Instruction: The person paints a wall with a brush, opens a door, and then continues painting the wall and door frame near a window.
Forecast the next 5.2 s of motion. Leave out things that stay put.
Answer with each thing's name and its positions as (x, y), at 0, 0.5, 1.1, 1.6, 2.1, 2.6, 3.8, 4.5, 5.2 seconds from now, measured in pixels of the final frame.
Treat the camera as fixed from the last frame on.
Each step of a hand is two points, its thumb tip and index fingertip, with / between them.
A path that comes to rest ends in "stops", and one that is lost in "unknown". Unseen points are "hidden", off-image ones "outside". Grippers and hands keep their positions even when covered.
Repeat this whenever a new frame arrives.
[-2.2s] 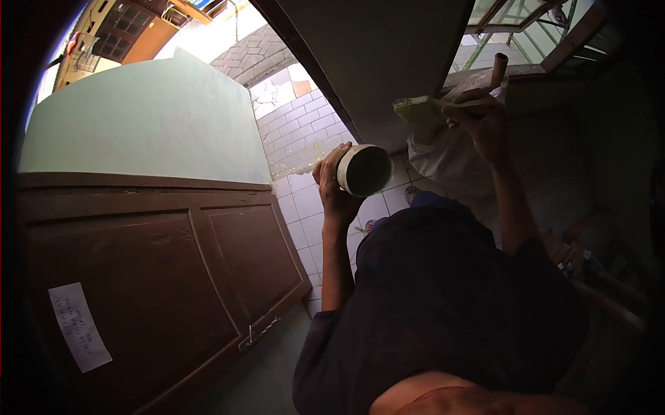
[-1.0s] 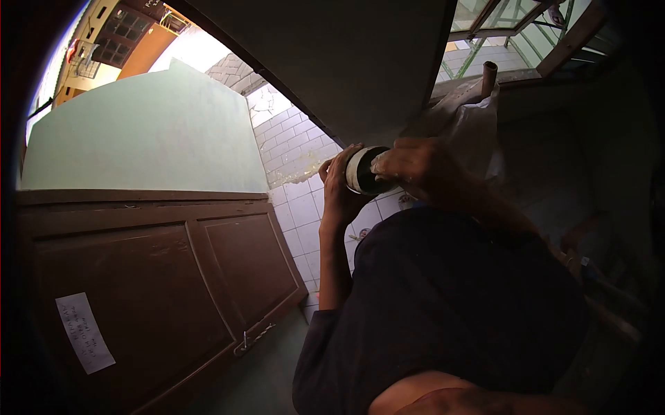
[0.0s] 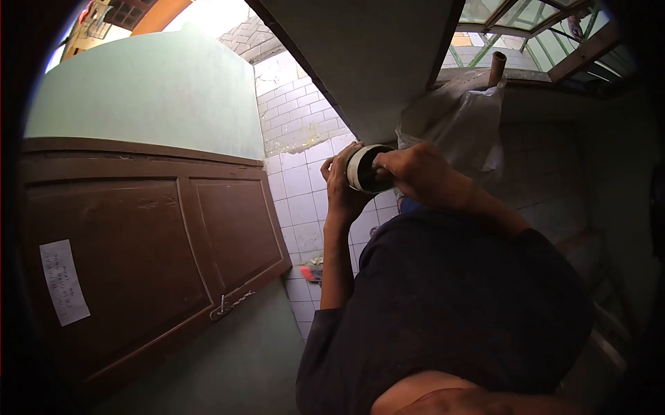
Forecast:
small cylindrical container of green paint: (369, 169) (365, 206) (384, 197) (402, 178) (393, 150) (391, 116) (370, 120) (375, 116) (385, 114)
paint-covered flat paintbrush: (380, 164) (375, 211) (404, 206) (441, 160) (439, 140) (430, 108) (418, 67) (424, 31) (450, 15)
left hand: (385, 181)/(360, 146) (381, 215)/(355, 185) (396, 216)/(376, 180) (412, 202)/(393, 165) (402, 174)/(380, 140) (405, 138)/(382, 110) (390, 132)/(366, 117) (395, 129)/(371, 111) (405, 129)/(382, 110)
right hand: (387, 175)/(382, 166) (384, 223)/(377, 214) (409, 209)/(414, 200) (472, 152)/(470, 150) (466, 160)/(458, 137) (442, 117)/(433, 118) (424, 68)/(421, 74) (443, 44)/(436, 53) (466, 26)/(451, 31)

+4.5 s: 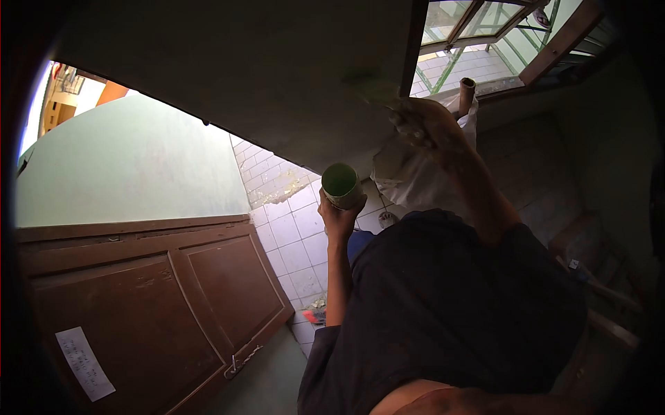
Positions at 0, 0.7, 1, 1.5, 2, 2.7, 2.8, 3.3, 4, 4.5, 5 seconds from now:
small cylindrical container of green paint: (342, 186) (352, 183) (357, 185) (356, 188) (358, 190) (360, 187) (365, 184) (345, 196) (334, 199) (320, 205) (311, 208)
paint-covered flat paintbrush: (377, 93) (405, 69) (407, 65) (401, 109) (438, 42) (419, 37) (431, 4) (392, 141) (387, 50) (380, 122) (352, 101)
left hand: (364, 196)/(338, 181) (375, 196)/(349, 178) (380, 197)/(354, 178) (379, 204)/(352, 183) (382, 205)/(355, 183) (384, 202)/(357, 180) (387, 200)/(361, 178) (366, 211)/(342, 188) (353, 218)/(332, 190) (340, 223)/(318, 196) (332, 226)/(310, 199)
right hand: (401, 105)/(394, 118) (424, 81)/(408, 89) (418, 88)/(407, 91) (403, 114)/(399, 122) (446, 63)/(435, 72) (432, 45)/(426, 62) (449, 29)/(434, 43) (392, 143)/(391, 152) (398, 65)/(390, 82) (386, 133)/(382, 138) (355, 101)/(355, 117)

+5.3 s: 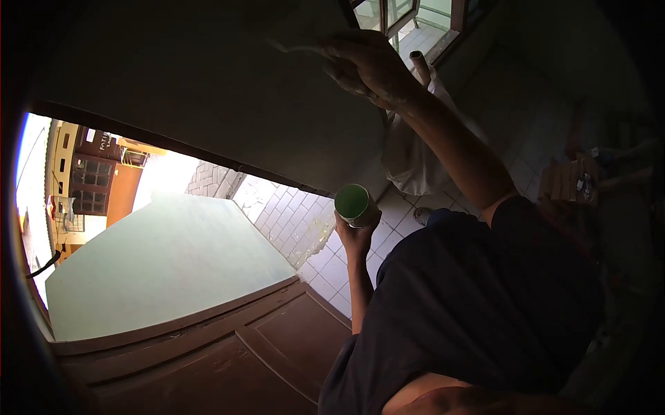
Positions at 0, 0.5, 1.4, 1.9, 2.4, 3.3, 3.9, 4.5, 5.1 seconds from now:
small cylindrical container of green paint: (354, 205) (344, 218) (345, 214) (353, 211) (362, 209) (351, 225) (351, 234) (356, 235) (364, 224)
paint-covered flat paintbrush: (303, 44) (379, 146) (372, 116) (375, 106) (374, 118) (366, 152) (318, 126) (379, 182) (377, 226)
left hand: (378, 213)/(350, 200) (368, 224)/(341, 214) (369, 221)/(342, 209) (377, 220)/(348, 204) (386, 217)/(356, 203) (375, 232)/(348, 222) (375, 242)/(348, 229) (370, 242)/(343, 228) (375, 230)/(347, 212)
right hand: (326, 52)/(317, 66) (377, 143)/(380, 151) (380, 133)/(373, 123) (389, 113)/(376, 107) (382, 125)/(375, 120) (370, 150)/(363, 142) (334, 143)/(326, 131) (399, 183)/(394, 187) (397, 225)/(396, 217)

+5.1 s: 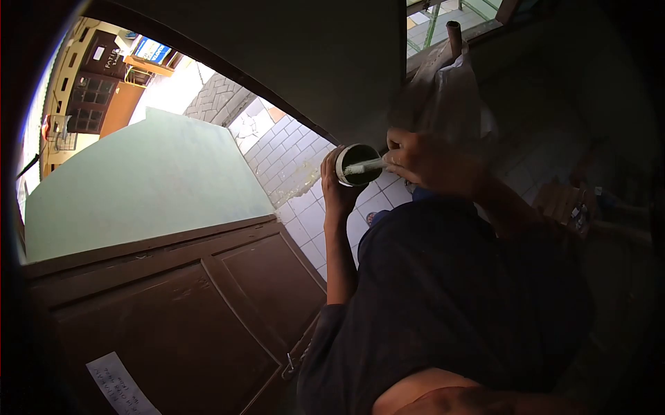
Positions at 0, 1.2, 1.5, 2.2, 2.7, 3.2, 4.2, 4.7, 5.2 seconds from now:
small cylindrical container of green paint: (357, 166) (374, 175) (385, 176) (380, 209) (384, 227) (395, 226) (367, 142) (356, 135) (350, 141)
paint-covered flat paintbrush: (372, 165) (381, 163) (389, 160) (383, 204) (399, 221) (404, 193) (386, 110) (376, 107) (365, 105)
left hand: (366, 176)/(343, 148) (391, 180)/(360, 158) (399, 179)/(368, 161) (396, 212)/(362, 195) (401, 238)/(369, 220) (411, 241)/(379, 220) (390, 151)/(361, 139) (376, 141)/(348, 134) (370, 148)/(345, 143)
right hand: (394, 170)/(395, 162) (393, 166)/(389, 165) (398, 158)/(394, 158) (399, 204)/(386, 203) (408, 208)/(405, 200) (424, 163)/(422, 163) (412, 92)/(398, 92) (404, 101)/(391, 101) (377, 112)/(374, 114)

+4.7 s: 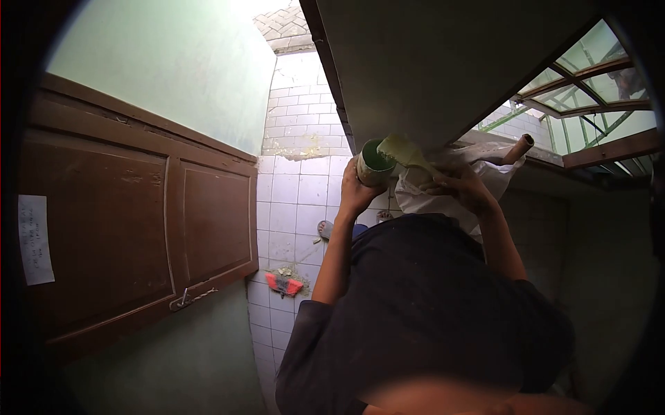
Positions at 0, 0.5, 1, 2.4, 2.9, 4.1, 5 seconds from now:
small cylindrical container of green paint: (375, 164) (366, 162) (354, 173) (361, 179) (366, 179) (352, 185) (347, 184)
paint-covered flat paintbrush: (412, 159) (404, 145) (409, 144) (434, 136) (429, 141) (414, 130) (409, 139)
left hand: (387, 182)/(370, 157) (377, 181)/(360, 159) (369, 189)/(348, 171) (377, 196)/(358, 176) (381, 196)/(364, 175) (362, 207)/(351, 177) (358, 206)/(347, 178)
right hand: (438, 175)/(427, 163) (409, 160)/(405, 159) (414, 158)/(410, 157) (441, 140)/(438, 140) (435, 143)/(429, 145) (416, 128)/(411, 129) (411, 139)/(405, 145)

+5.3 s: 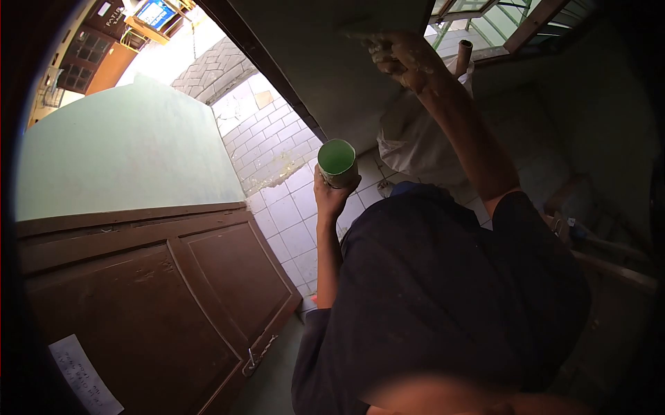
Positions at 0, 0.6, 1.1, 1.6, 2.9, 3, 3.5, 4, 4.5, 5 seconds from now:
small cylindrical container of green paint: (337, 163) (336, 164) (333, 167) (325, 175) (310, 187) (309, 187) (306, 188) (307, 188) (296, 199) (298, 192)
paint-covered flat paintbrush: (362, 34) (363, 90) (369, 14) (354, 110) (326, 87) (331, 102) (324, 105) (338, 134) (336, 117) (350, 141)
left hand: (358, 177)/(335, 158) (356, 177)/(333, 158) (353, 181)/(330, 163) (345, 187)/(322, 171) (330, 198)/(307, 184) (330, 198)/(306, 184) (327, 198)/(304, 185) (328, 198)/(305, 185) (318, 205)/(292, 194) (320, 199)/(294, 187)
right hand: (370, 33)/(362, 41) (367, 95)/(367, 105) (371, 21)/(356, 32) (353, 113)/(357, 123) (337, 99)/(336, 113) (336, 112)/(337, 126) (327, 107)/(326, 118) (341, 134)/(344, 144) (335, 116)/(334, 124) (343, 136)/(345, 143)

